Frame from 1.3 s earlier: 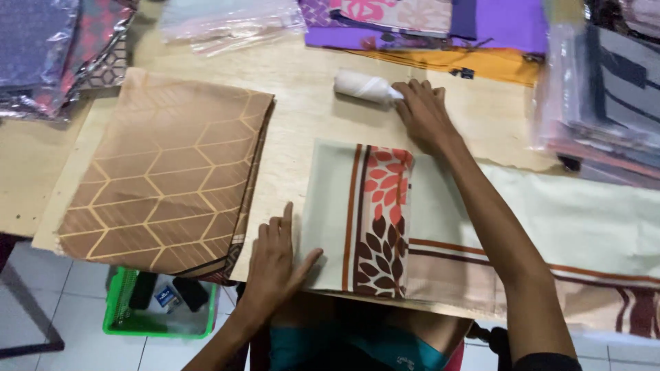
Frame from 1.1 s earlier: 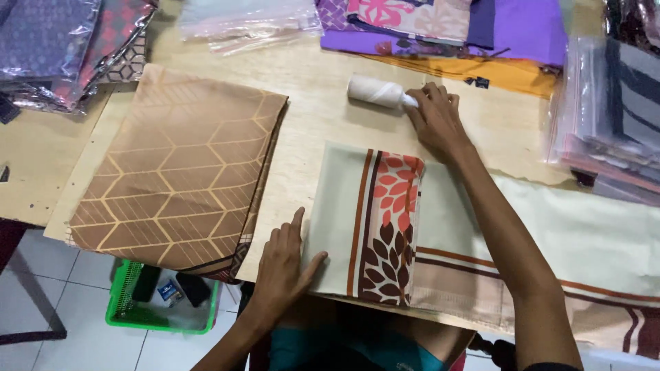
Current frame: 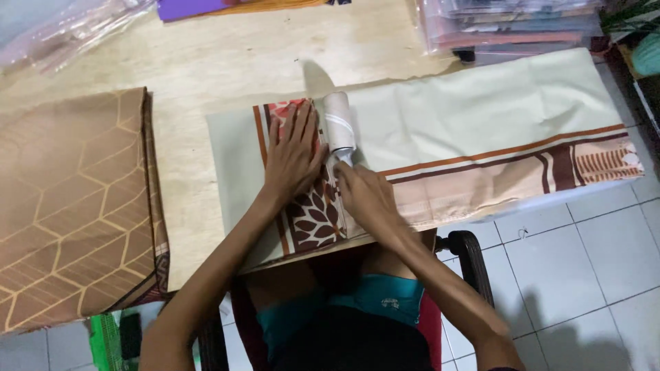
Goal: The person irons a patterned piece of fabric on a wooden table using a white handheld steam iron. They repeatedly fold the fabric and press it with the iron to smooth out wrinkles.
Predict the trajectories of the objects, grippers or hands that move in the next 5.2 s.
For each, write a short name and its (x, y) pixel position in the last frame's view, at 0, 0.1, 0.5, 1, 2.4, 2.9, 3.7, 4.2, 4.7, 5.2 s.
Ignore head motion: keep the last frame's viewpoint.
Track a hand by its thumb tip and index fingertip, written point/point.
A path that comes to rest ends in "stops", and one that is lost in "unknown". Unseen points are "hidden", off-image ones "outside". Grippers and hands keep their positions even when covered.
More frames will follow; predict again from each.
white lint roller: (340, 132) (353, 127) (414, 118) (436, 120) (384, 220) (397, 210) (338, 125) (338, 114) (347, 33) (270, 30)
left hand: (330, 144)/(316, 110) (333, 147)/(317, 111) (325, 142)/(318, 110) (318, 142)/(316, 110) (320, 142)/(318, 110) (323, 143)/(320, 110) (313, 137)/(309, 104) (312, 136)/(311, 113) (310, 140)/(298, 112) (250, 200)/(225, 205)
right hand: (340, 182)/(335, 172) (359, 176)/(352, 169) (407, 163)/(398, 158) (425, 161)/(418, 161) (395, 265)/(388, 255) (411, 250)/(398, 240) (346, 160)/(341, 158) (351, 150)/(344, 145) (363, 64)/(364, 41) (289, 51)/(279, 21)

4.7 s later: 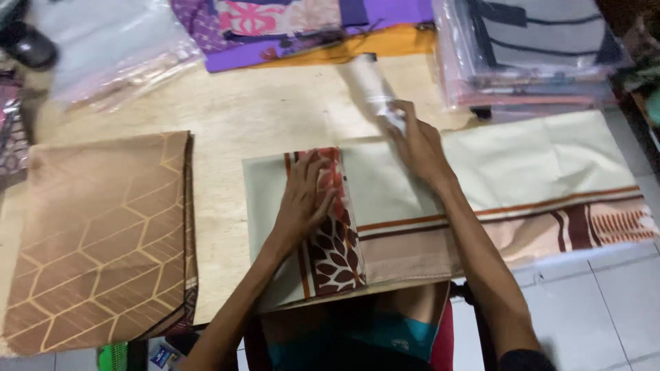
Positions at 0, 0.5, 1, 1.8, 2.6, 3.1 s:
white lint roller: (376, 97) (306, 88) stops
pale green fabric with striped and floral border: (443, 204) (443, 204) (422, 200) (364, 221) (410, 218) (438, 211)
left hand: (337, 191)/(328, 165) (278, 243)/(253, 245) (249, 247)/(252, 237) (194, 270)/(165, 249) (279, 273)/(281, 266) (351, 277)/(364, 251)
right hand: (390, 127)/(392, 106) (322, 108)/(315, 83) (250, 173)/(241, 168) (187, 162)/(181, 172) (245, 115)/(228, 128) (338, 110)/(326, 119)

